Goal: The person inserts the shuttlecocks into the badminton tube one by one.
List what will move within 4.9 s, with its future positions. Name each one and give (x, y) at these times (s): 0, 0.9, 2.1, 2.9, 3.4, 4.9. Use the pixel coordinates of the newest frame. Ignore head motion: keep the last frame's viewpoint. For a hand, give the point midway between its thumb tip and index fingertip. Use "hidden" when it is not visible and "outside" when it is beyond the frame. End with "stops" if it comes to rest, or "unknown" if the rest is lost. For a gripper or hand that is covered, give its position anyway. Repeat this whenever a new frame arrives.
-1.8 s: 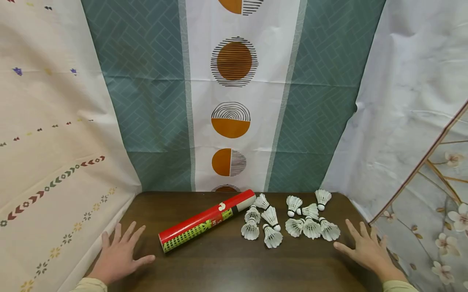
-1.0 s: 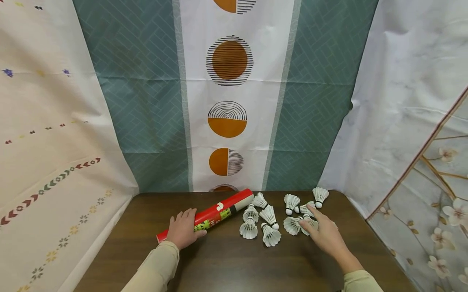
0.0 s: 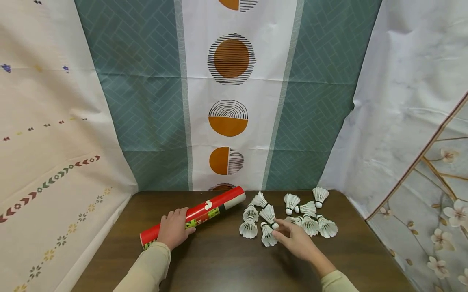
red shuttlecock tube: (194, 218) (185, 223) (195, 225) (201, 223) (200, 225) (188, 224)
white feather shuttlecock: (268, 234) (272, 228) (265, 213) hidden hidden hidden
left hand: (189, 221) (178, 226) (186, 229) (191, 227) (192, 228) (182, 227)
right hand: (271, 227) (273, 226) (270, 212) (255, 217) (255, 221) (253, 221)

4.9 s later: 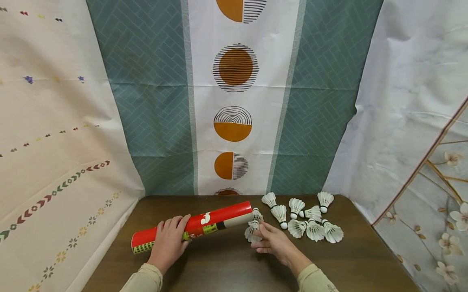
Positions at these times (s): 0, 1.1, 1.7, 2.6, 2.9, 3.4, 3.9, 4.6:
red shuttlecock tube: (194, 227) (196, 233) (204, 232) (206, 234) (206, 235) (200, 235) stops
white feather shuttlecock: (254, 233) (270, 222) (265, 222) hidden hidden hidden hidden hidden
white feather shuttlecock: (257, 217) (257, 217) (257, 217) (257, 217) (257, 217) (257, 217) (260, 216) (267, 214)
left hand: (188, 230) (191, 235) (198, 235) unknown
right hand: (258, 225) (276, 219) (263, 221) (260, 223) (260, 223) (266, 217) (264, 211) (271, 216)

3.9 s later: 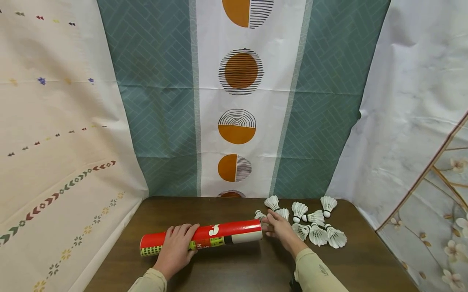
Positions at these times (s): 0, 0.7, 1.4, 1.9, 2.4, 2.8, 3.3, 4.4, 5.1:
right hand: (266, 214) (274, 219) (270, 222) (265, 224) (262, 225) (262, 226) (276, 224) (296, 224) (295, 223)

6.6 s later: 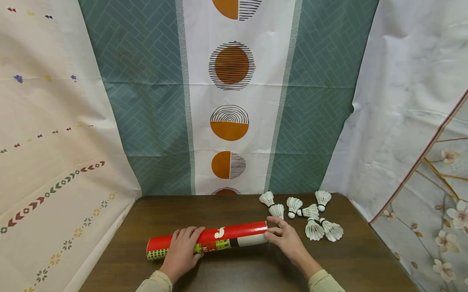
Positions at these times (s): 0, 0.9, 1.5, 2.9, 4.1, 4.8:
white feather shuttlecock: (314, 230) (314, 230) (312, 228) (277, 232) hidden hidden
right hand: (263, 226) (262, 225) (310, 226) (281, 229) (267, 227) (265, 226)

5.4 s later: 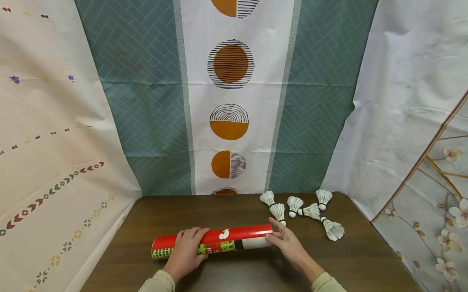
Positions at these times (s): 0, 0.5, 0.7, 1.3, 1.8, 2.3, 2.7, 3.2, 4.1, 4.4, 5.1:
white feather shuttlecock: (278, 213) (278, 213) (278, 213) (276, 225) (277, 220) hidden hidden hidden hidden hidden hidden
right hand: (266, 227) (278, 208) (280, 203) (279, 216) (283, 213) (266, 220) (264, 219) (263, 220) (270, 195) (268, 193) (264, 200)

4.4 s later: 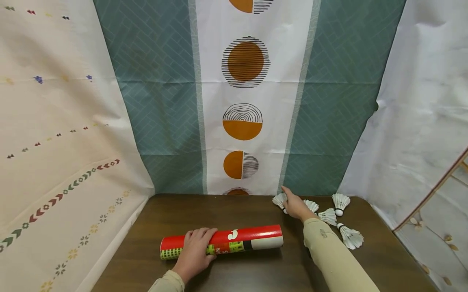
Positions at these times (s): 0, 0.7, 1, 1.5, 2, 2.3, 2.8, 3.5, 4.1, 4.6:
white feather shuttlecock: (281, 202) (278, 210) (280, 215) (290, 219) (281, 226) hidden hidden hidden hidden hidden
white feather shuttlecock: (312, 206) (312, 206) (312, 206) (312, 206) (312, 206) (312, 206) (312, 206) (312, 206) (305, 211) (301, 222)
right hand: (281, 195) (276, 202) (277, 204) (296, 214) (280, 222) (277, 224) (277, 223) (292, 218) (309, 205) (302, 217)

